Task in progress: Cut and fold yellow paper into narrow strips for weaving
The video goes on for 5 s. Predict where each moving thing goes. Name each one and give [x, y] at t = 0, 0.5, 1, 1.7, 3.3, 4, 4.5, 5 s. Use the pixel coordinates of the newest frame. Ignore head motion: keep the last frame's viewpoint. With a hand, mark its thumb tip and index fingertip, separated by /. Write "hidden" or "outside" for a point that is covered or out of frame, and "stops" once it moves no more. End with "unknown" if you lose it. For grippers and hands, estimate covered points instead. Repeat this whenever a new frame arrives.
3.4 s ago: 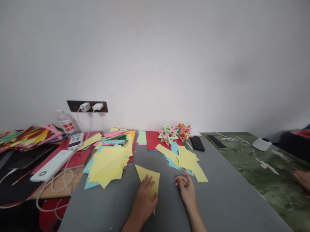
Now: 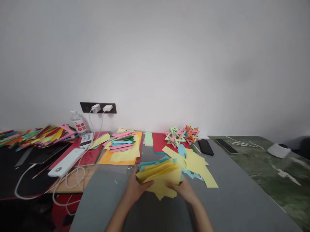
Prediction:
stack of yellow and blue paper squares: [160, 177] [165, 180] [163, 191] [158, 177] [161, 177] [157, 172] [162, 168] [158, 178]
left hand: [152, 178]/[146, 166] [153, 181]/[150, 170] [145, 174]/[149, 172] [148, 174]/[143, 165] [151, 177]/[149, 168] [150, 172]/[143, 162] [150, 172]/[140, 161] [150, 176]/[149, 174]
right hand: [168, 182]/[169, 172] [173, 181]/[171, 176] [178, 183]/[171, 181] [166, 175]/[166, 169] [167, 183]/[174, 168] [165, 173]/[168, 165] [170, 173]/[169, 170] [173, 178]/[178, 171]

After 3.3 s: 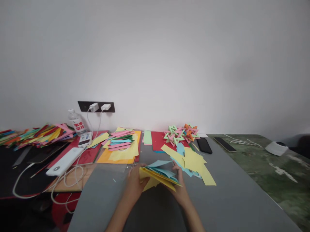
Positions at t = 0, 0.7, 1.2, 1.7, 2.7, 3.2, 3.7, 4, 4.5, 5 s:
stack of yellow and blue paper squares: [158, 176] [155, 171] [160, 167] [156, 177] [155, 183] [157, 184] [158, 181] [161, 183] [157, 176] [160, 176]
left hand: [148, 176]/[146, 167] [148, 171]/[141, 161] [147, 171]/[137, 160] [148, 175]/[147, 173] [145, 185]/[146, 186] [144, 183]/[143, 182] unknown
right hand: [165, 182]/[172, 167] [163, 171]/[165, 164] [168, 172]/[167, 169] [170, 176]/[176, 169] [165, 179]/[169, 174] [167, 178]/[173, 174] [167, 175]/[169, 173] [167, 176]/[168, 177] [168, 174]/[165, 168] [164, 175]/[165, 168]

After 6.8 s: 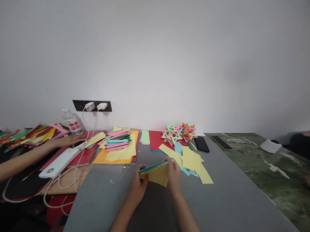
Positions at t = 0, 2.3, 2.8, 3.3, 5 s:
stack of yellow and blue paper squares: [156, 173] [124, 165] stops
bunch of yellow and blue paper strips: [190, 160] [190, 160] [191, 159] [190, 156] [179, 160]
left hand: [147, 175]/[146, 168] [137, 173]/[135, 165] [189, 170]/[191, 158] [189, 165]/[191, 165] unknown

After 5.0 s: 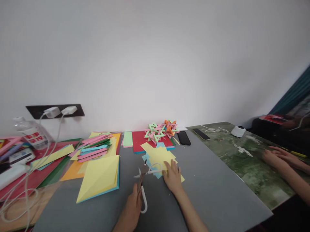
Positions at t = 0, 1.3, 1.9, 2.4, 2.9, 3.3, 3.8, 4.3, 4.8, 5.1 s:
bunch of yellow and blue paper strips: [162, 160] [148, 171] [149, 177] [149, 179] [150, 178] [150, 178] [151, 179] [151, 177] [148, 166] [150, 162]
white-handled scissors: hidden hidden [188, 161] [188, 161] [188, 161] [183, 161] [182, 165] stops

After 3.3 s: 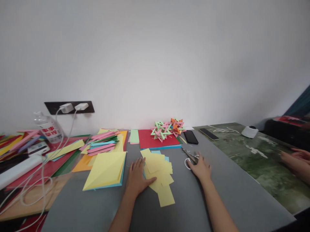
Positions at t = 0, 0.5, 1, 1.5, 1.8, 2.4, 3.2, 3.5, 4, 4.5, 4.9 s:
bunch of yellow and blue paper strips: [158, 171] [159, 172] [159, 170] [156, 159] [158, 154] [146, 152] [134, 151] [138, 151] [147, 158] [151, 160] [157, 156]
brown pencil: [190, 156] [188, 155] [201, 152] stops
left hand: [154, 178]/[146, 159] [154, 178]/[147, 162] [154, 178]/[148, 163] [151, 167]/[140, 153] [157, 160]/[153, 158] unknown
right hand: [189, 161]/[198, 153] [172, 159]/[171, 158] [159, 163]/[162, 156] [159, 159]/[161, 153] [161, 158]/[165, 149] [153, 166]/[156, 152] [150, 169]/[154, 153] [159, 160]/[167, 150] [162, 156]/[163, 152] [158, 157]/[157, 157] [155, 158]/[158, 153]

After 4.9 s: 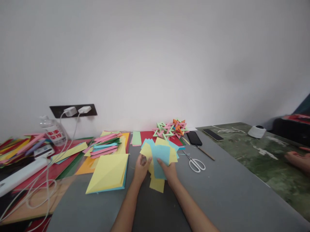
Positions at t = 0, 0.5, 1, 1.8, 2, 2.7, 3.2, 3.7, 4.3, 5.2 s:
bunch of yellow and blue paper strips: [159, 158] [162, 153] [170, 148] [160, 160] [160, 161] [164, 165] [162, 167] [160, 167] stops
left hand: [153, 159]/[150, 154] [158, 156]/[154, 144] [158, 165]/[153, 156] [154, 167]/[150, 157] [156, 167]/[151, 158] [158, 169]/[154, 160] [155, 166]/[151, 159] [154, 166]/[150, 159] stops
right hand: [158, 160]/[161, 155] [156, 159]/[157, 151] [166, 148]/[166, 144] [170, 157]/[168, 153] [170, 156]/[166, 155] [179, 150]/[177, 154] [183, 153]/[175, 159] [176, 154]/[171, 161] [174, 156]/[170, 160] [170, 156]/[166, 159]

